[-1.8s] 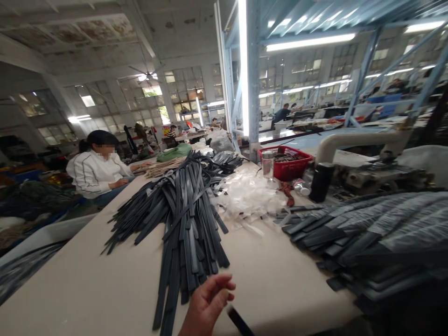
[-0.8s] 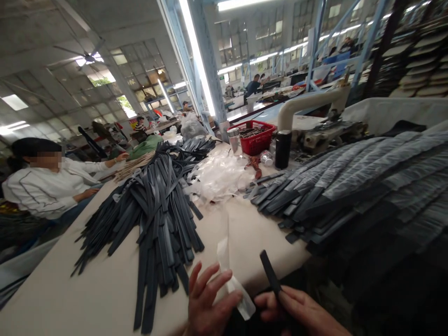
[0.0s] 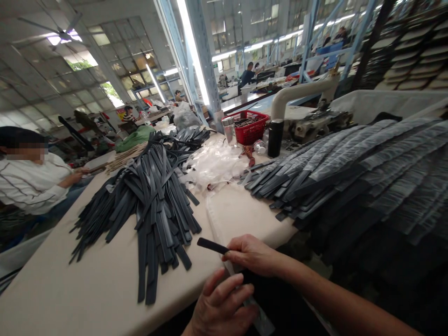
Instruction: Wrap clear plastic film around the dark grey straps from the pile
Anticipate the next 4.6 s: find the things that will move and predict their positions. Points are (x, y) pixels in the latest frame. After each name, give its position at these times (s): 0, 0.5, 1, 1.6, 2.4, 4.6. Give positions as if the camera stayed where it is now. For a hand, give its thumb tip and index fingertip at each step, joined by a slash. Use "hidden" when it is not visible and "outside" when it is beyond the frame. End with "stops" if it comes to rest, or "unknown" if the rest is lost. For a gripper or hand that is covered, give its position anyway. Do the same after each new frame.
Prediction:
dark grey strap: (220, 249) (230, 233) (236, 222) (252, 209) (258, 261) outside
clear plastic film sleeve: (231, 272) (229, 248) (238, 248) (223, 233) (224, 228) outside
left hand: (246, 307)/(255, 309) (227, 261)/(225, 241) (255, 283)/(250, 278) (244, 255)/(245, 267) (232, 232)/(231, 234) outside
right hand: (227, 259)/(226, 264) (234, 242)/(231, 251) (242, 230)/(235, 237) (253, 216)/(244, 222) (263, 269)/(272, 287) outside

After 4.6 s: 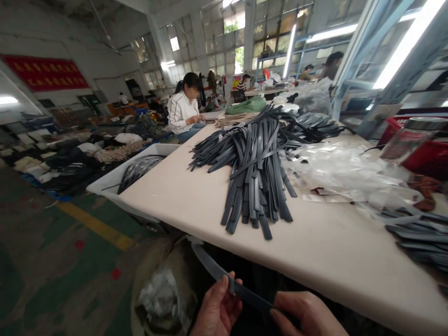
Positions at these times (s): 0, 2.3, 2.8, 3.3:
dark grey strap: (253, 300) (261, 288) (265, 289) (285, 303)
clear plastic film sleeve: (214, 268) (239, 273) (242, 272) (254, 280)
left hand: (226, 274)/(229, 273) (261, 286)/(271, 290) (263, 283)/(270, 286) (248, 271)/(255, 273)
right hand: (269, 307)/(285, 324) (272, 301)/(284, 322) (271, 295)/(277, 309) (310, 322)/(293, 312)

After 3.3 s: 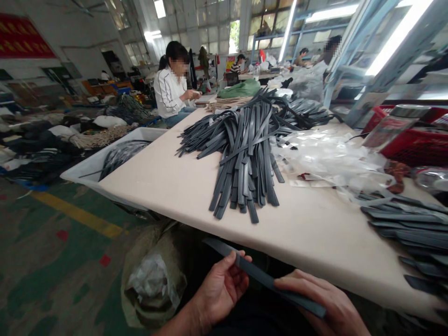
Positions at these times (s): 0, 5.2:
right hand: (289, 295)/(274, 288) (415, 252)/(397, 235)

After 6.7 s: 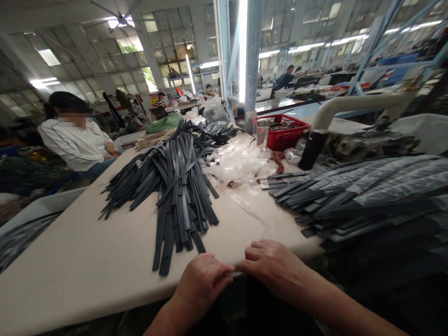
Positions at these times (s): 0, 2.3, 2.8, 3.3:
clear plastic film sleeve: (260, 229) hidden hidden outside

